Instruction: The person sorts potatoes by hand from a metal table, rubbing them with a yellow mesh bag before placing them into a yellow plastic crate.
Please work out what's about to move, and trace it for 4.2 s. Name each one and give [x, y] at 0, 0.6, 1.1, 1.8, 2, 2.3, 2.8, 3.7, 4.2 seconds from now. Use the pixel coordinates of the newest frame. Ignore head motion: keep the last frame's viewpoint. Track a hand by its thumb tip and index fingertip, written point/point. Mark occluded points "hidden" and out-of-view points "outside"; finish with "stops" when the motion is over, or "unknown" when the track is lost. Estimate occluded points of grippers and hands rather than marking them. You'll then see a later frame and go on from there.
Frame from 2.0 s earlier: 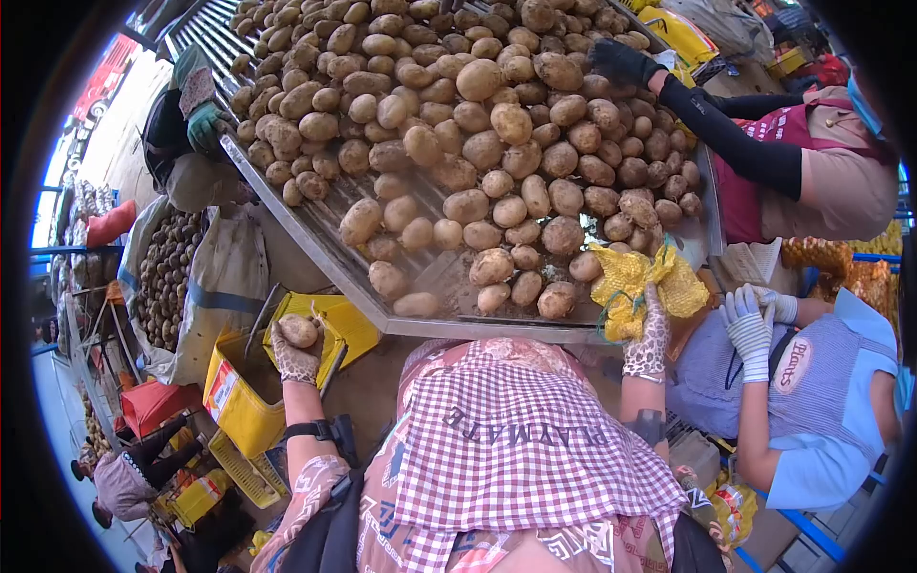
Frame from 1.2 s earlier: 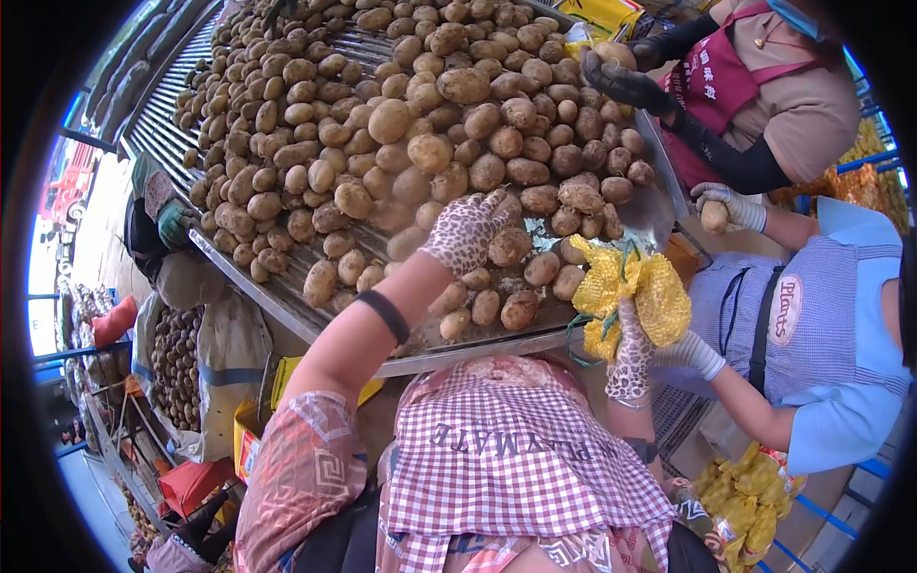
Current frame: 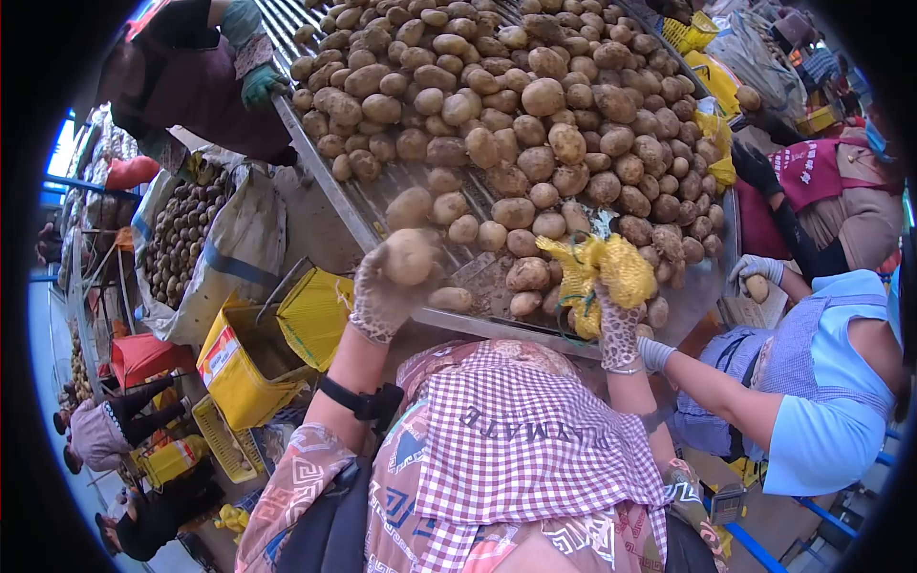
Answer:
yellow mesh bag: [599, 275] [618, 314] [621, 321] [674, 288] [671, 306] [658, 307] [655, 287] [549, 245] [548, 298]
oval potato: [513, 212] [513, 212] [526, 219] [552, 225] [563, 215] [564, 218] [566, 223] [430, 310] [334, 338]
oblong pale potato: [576, 218] [576, 218] [576, 218] [576, 218] [576, 218] [575, 230] [583, 228] [468, 264] [340, 297]
left hand: [375, 242]/[419, 231] [373, 254]/[364, 235] [527, 230]/[516, 193] [549, 186]/[572, 208] [587, 194]/[588, 196] [582, 225]/[596, 217] [576, 231]/[601, 224] [432, 262]/[482, 264] [313, 302]/[350, 290]
right hand: [589, 281]/[608, 267] [628, 308]/[642, 292] [616, 317]/[638, 306] [682, 282]/[679, 272] [678, 306]/[646, 305] [660, 309]/[654, 303] [662, 283]/[652, 277] [535, 247]/[549, 219] [542, 316]/[544, 286]

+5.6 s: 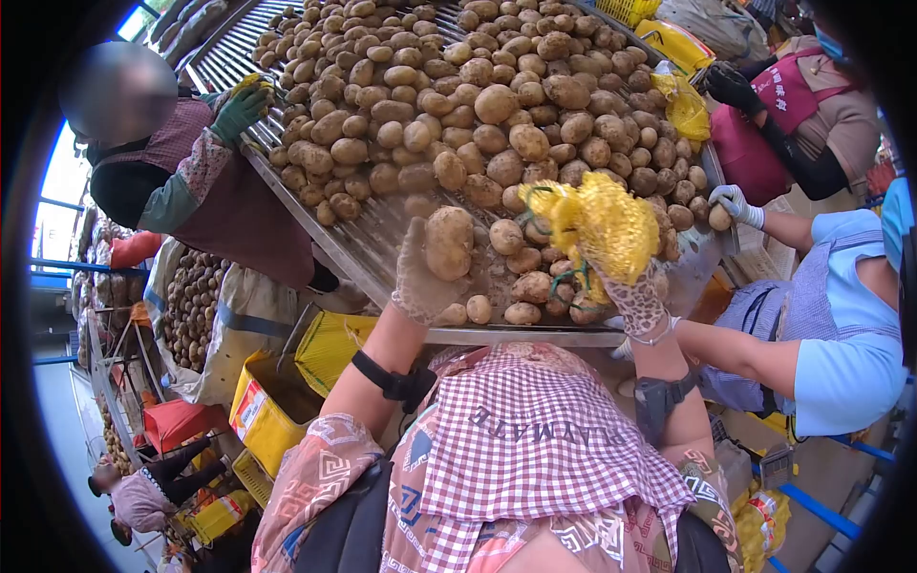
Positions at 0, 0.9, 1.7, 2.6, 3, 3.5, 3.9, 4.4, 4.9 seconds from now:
yellow mesh bag: [595, 226] [547, 203] [543, 182] [554, 198] [558, 201] [545, 245] [579, 192] [544, 187] [533, 178]
large oblong potato: [449, 242] [489, 266] [508, 247] [507, 250] [498, 245] [466, 224] [466, 241] [455, 243] [462, 249]
left hand: [415, 217]/[470, 214] [472, 228]/[514, 237] [509, 255]/[524, 215] [523, 276]/[511, 222] [519, 273]/[496, 212] [478, 248]/[467, 196] [471, 272]/[467, 208] [426, 250]/[469, 217] [428, 223]/[462, 216]
right hand: [579, 261]/[583, 227] [537, 212]/[551, 203] [535, 200]/[544, 192] [539, 207]/[547, 197] [545, 198]/[552, 191] [542, 267]/[542, 231] [564, 207]/[572, 192] [521, 221]/[523, 190] [520, 205]/[529, 177]

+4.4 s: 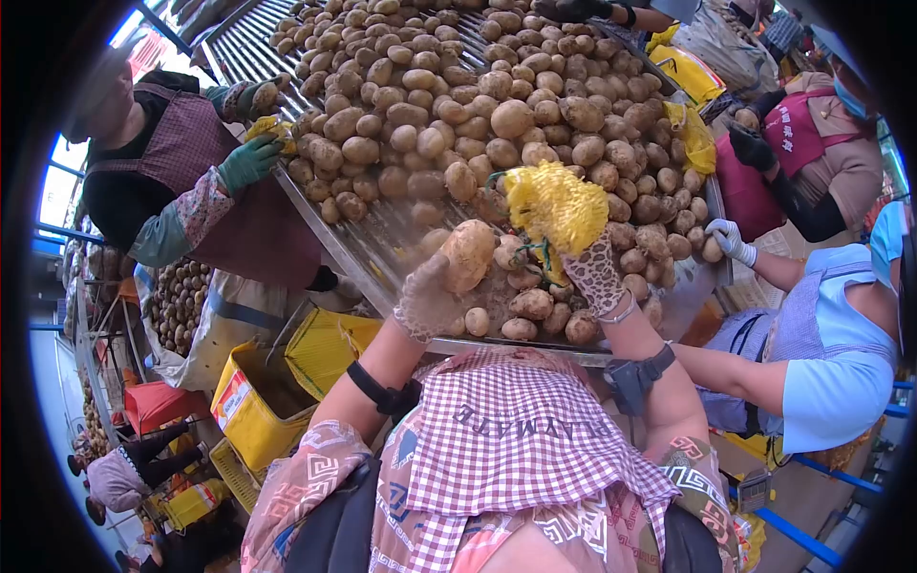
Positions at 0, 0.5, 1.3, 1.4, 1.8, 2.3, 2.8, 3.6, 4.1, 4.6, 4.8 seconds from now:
yellow mesh bag: [556, 209] [546, 199] [517, 197] [466, 260] [447, 265] [644, 252] [743, 343] [713, 435] [711, 429] [699, 406] [700, 341]
large oblong potato: [467, 256] [470, 261] [461, 244] [450, 249] [406, 270] [356, 296] hidden hidden hidden hidden hidden
left hand: [441, 261]/[482, 232] [441, 233]/[473, 229] [443, 224]/[478, 227] [445, 212]/[487, 215] [464, 237]/[476, 224] [333, 280]/[361, 273] [323, 304]/[317, 292] [609, 313]/[621, 288] [637, 313]/[649, 302] [633, 326]/[642, 291] [628, 311]/[640, 270]
right hand: [531, 240]/[535, 210] [531, 224]/[541, 197] [506, 237]/[509, 201] [485, 274]/[473, 238] [478, 282]/[460, 259] [639, 257]/[629, 254] [742, 361]/[740, 337] [716, 458]/[723, 436] [716, 456]/[717, 431] [690, 416]/[707, 406] [706, 342]/[710, 327]

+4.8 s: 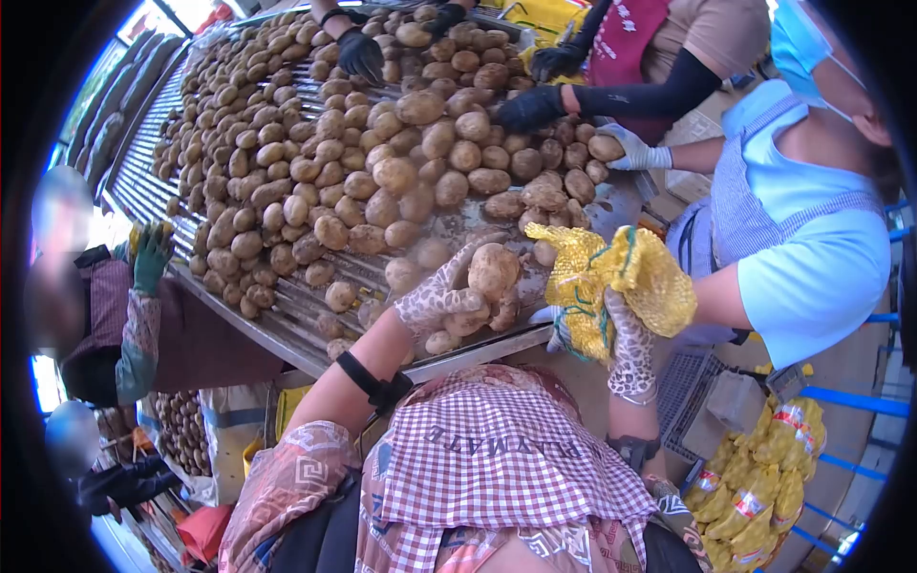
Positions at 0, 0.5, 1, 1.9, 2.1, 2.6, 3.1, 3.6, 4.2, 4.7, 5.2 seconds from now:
yellow mesh bag: [613, 284] [435, 228] [377, 229] [301, 291] [365, 229] [369, 243] [332, 246] [304, 265] [423, 234] [375, 316] [341, 305]
muddy round potato: [493, 269] [359, 307] [326, 300] [323, 297] [323, 296] [313, 300] [311, 308] [309, 308] [297, 423] hidden hidden
oval brown potato: [467, 314] [360, 361] [333, 345] [331, 341] [331, 340] [327, 336] [326, 340] [326, 337] [311, 434] hidden hidden
left hand: [478, 303]/[505, 242] [325, 317]/[370, 285] [330, 321]/[325, 269] [307, 284]/[336, 270] [300, 299]/[331, 283] [298, 304]/[321, 291] [285, 310]/[324, 294] [299, 301]/[326, 285] [282, 427]/[297, 418] [287, 313]/[332, 294] [343, 309]/[357, 295]
right hand: [615, 284]/[624, 261] [421, 224]/[429, 215] [376, 245]/[378, 222] [346, 286]/[297, 264] [393, 239]/[383, 205] [392, 247]/[379, 219] [365, 266]/[339, 237] [348, 284]/[312, 275] [481, 257]/[473, 225] [402, 307]/[381, 282] [359, 341]/[338, 267]

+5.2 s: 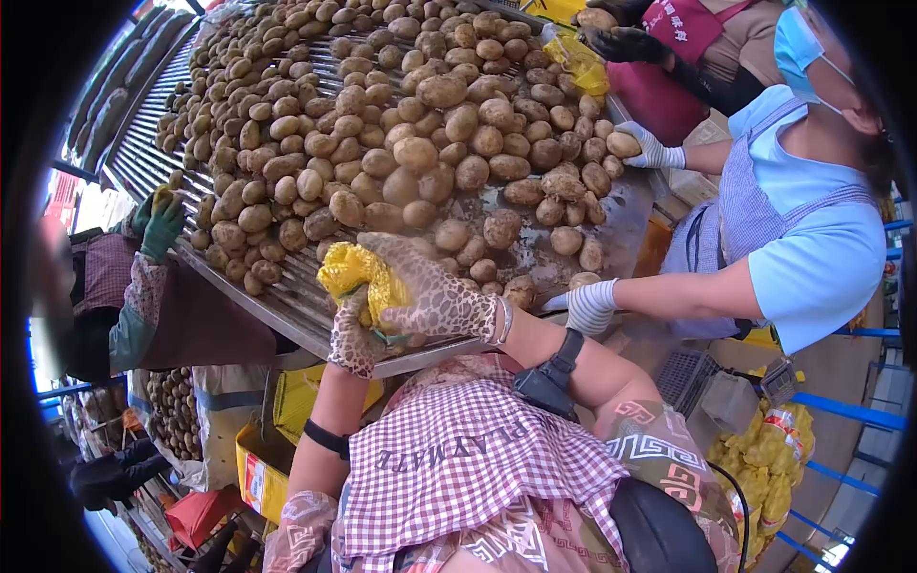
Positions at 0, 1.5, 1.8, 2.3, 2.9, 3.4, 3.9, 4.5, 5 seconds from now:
yellow mesh bag: [361, 281] [564, 318] [562, 312] [553, 300] [552, 290] [586, 191] [538, 212] [457, 281] [442, 261]
large oval potato: [509, 168] [509, 168] [509, 168] [509, 168] [492, 185] [476, 202] [449, 223] [409, 277] [441, 294]
left hand: [361, 286]/[375, 272] [540, 216]/[525, 215] [560, 227]/[554, 192] [554, 223]/[568, 192] [519, 177]/[507, 142] [430, 167]/[505, 173] [467, 234]/[425, 188] [410, 288]/[405, 241] [469, 312]/[424, 248]
right hand: [381, 319]/[365, 240] [566, 328]/[571, 289] [563, 325]/[567, 284] [551, 310]/[559, 271] [550, 300]/[561, 269] [581, 204]/[605, 168] [533, 226]/[545, 187] [442, 295]/[438, 250] [464, 281]/[431, 245]

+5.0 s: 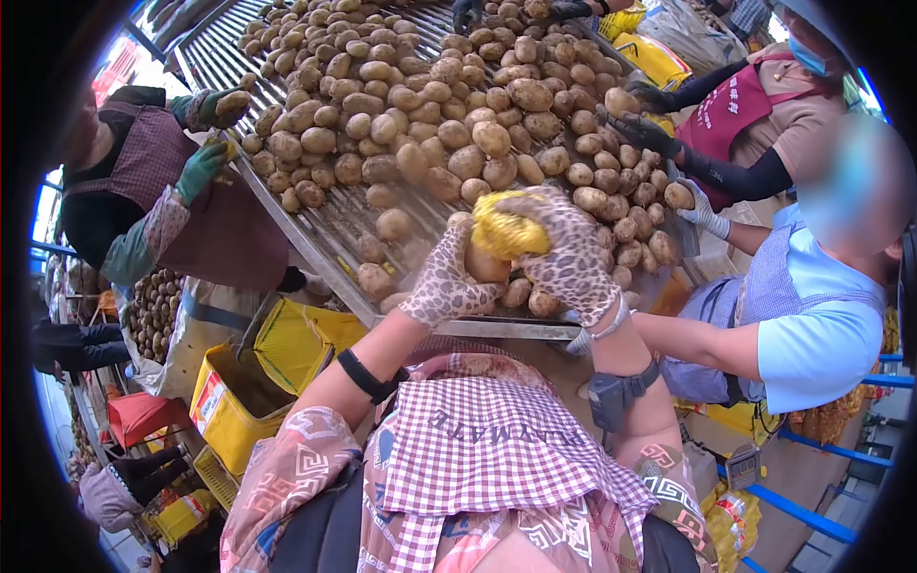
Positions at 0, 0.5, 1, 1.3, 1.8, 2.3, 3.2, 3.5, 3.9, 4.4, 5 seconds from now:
yellow mesh bag: [507, 228] [463, 241] [507, 246] [502, 253] [508, 262] [533, 294] [534, 291] [480, 280] [517, 301] [535, 311] [517, 279]
large oval potato: [487, 262] [412, 248] [395, 252] [357, 252] [291, 339] hidden hidden hidden hidden hidden hidden
oval tan potato: hidden hidden hidden hidden hidden hidden [440, 202] [453, 238] [504, 240] hidden hidden
pale oval potato: hidden hidden hidden hidden hidden hidden hidden hidden hidden [500, 140] [467, 150]
left hand: [508, 287]/[487, 215] [445, 272]/[446, 216] [405, 224]/[433, 225] [369, 254]/[389, 229] [281, 334]/[287, 341] [447, 190]/[454, 160] [438, 214]/[454, 184] [467, 269]/[463, 214] [514, 240]/[508, 230] [504, 143]/[518, 119] [446, 116]/[485, 123]
right hand: [519, 254]/[505, 209] [476, 274]/[457, 225] [514, 265]/[507, 222] [513, 268]/[506, 231] [506, 267]/[515, 238] [527, 300]/[547, 271] [530, 295]/[550, 272] [465, 282]/[477, 241] [513, 301]/[527, 272] [535, 313]/[554, 290] [516, 280]/[532, 259]

